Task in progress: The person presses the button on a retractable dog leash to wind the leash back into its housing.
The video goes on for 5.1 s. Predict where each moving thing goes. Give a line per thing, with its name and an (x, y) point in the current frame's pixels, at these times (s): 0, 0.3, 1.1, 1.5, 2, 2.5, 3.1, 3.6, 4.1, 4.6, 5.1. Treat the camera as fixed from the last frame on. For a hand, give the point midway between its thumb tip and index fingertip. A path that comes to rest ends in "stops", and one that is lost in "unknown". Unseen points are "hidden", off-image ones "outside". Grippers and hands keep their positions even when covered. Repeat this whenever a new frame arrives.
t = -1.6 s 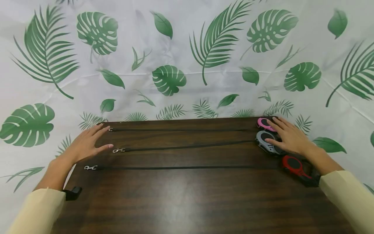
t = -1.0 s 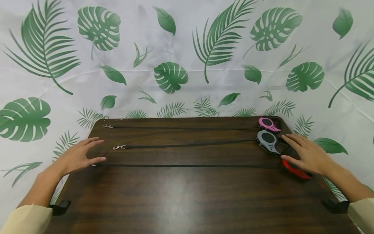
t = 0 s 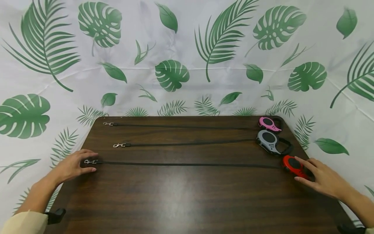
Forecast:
red retractable dog leash: (294, 165) (294, 165) (294, 165) (295, 165) (297, 164) (296, 160) (297, 160) (300, 152) (297, 149) (298, 146) (297, 143)
left hand: (99, 162) (100, 163) (100, 162) (100, 163) (101, 162) (100, 162) (93, 157) (85, 149) (81, 139) stops
right hand: (297, 169) (296, 171) (297, 171) (298, 170) (301, 167) (302, 162) (306, 156) (312, 146) (308, 141) (307, 137) (306, 133)

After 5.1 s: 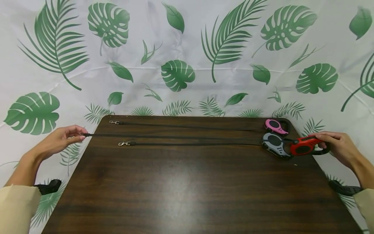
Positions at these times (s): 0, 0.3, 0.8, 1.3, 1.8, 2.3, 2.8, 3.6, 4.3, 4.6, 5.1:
red retractable dog leash: (304, 146) (303, 146) (306, 147) (307, 147) (306, 147) (298, 145) (293, 143) (285, 143) (278, 140) (275, 140) (270, 140)
left hand: (88, 136) (88, 136) (89, 136) (90, 136) (92, 134) (97, 135) (100, 135) (109, 134) (115, 134) (118, 134) (118, 134)
right hand: (314, 136) (315, 135) (315, 135) (316, 136) (317, 135) (307, 137) (303, 137) (293, 136) (284, 135) (281, 134) (277, 134)

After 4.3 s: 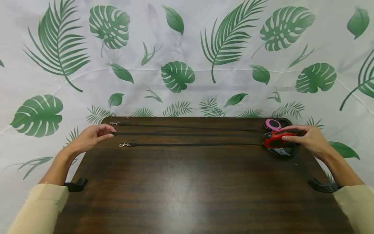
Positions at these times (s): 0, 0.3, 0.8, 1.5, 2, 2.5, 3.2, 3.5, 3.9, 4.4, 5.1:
red retractable dog leash: (278, 140) (275, 140) (270, 139) (262, 139) (256, 141) (251, 142) (243, 142) (241, 142) (236, 144) (229, 145) (222, 145)
left hand: (116, 135) (119, 135) (120, 135) (125, 135) (131, 136) (138, 136) (145, 136) (149, 136) (155, 139) (161, 140) (166, 141)
right hand: (284, 134) (281, 133) (277, 133) (269, 133) (261, 135) (257, 136) (250, 136) (247, 137) (242, 138) (235, 139) (228, 140)

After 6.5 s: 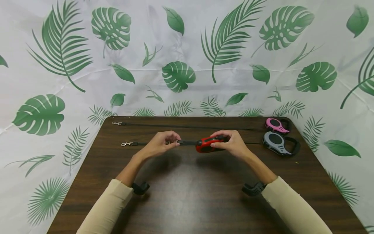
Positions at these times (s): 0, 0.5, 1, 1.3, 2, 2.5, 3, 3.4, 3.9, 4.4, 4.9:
red retractable dog leash: (207, 145) (203, 146) (199, 146) (199, 146) (197, 159) (196, 170) stops
left hand: (181, 144) (185, 145) (186, 146) (186, 146) (184, 155) (183, 163) (181, 166) (180, 166) (174, 162) (158, 150) (144, 144)
right hand: (213, 141) (209, 141) (205, 141) (204, 141) (202, 152) (201, 159) (199, 164) (198, 164) (200, 164) (215, 158) (240, 150)

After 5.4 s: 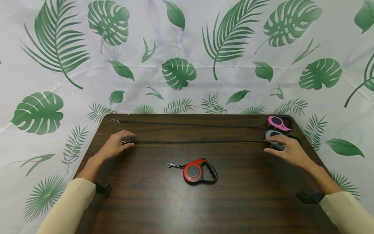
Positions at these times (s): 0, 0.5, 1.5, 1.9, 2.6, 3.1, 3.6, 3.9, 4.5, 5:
gray retractable dog leash: (276, 138) (276, 138) (278, 140) (277, 140) (278, 141) (279, 141) (280, 138) (281, 137) (281, 143) (284, 143)
left hand: (136, 140) (135, 141) (137, 141) (137, 142) (138, 143) (135, 139) (135, 138) (135, 137) (130, 133) (128, 132)
right hand: (268, 145) (286, 148) (282, 149) (282, 148) (282, 149) (283, 148) (286, 141) (288, 138) (290, 138) (294, 135)

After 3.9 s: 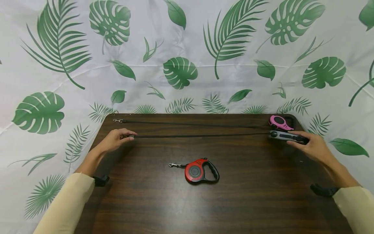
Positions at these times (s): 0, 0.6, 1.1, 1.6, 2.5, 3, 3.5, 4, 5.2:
gray retractable dog leash: (283, 136) (284, 142) (286, 143) (289, 141) (287, 142) (285, 140) (282, 138) (280, 138) (268, 137)
left hand: (136, 136) (132, 132) (129, 131) (129, 131) (126, 131) (128, 130) (128, 129) (130, 129) (139, 130)
right hand: (290, 138) (293, 137) (297, 134) (301, 130) (298, 131) (296, 130) (293, 132) (290, 132) (278, 131)

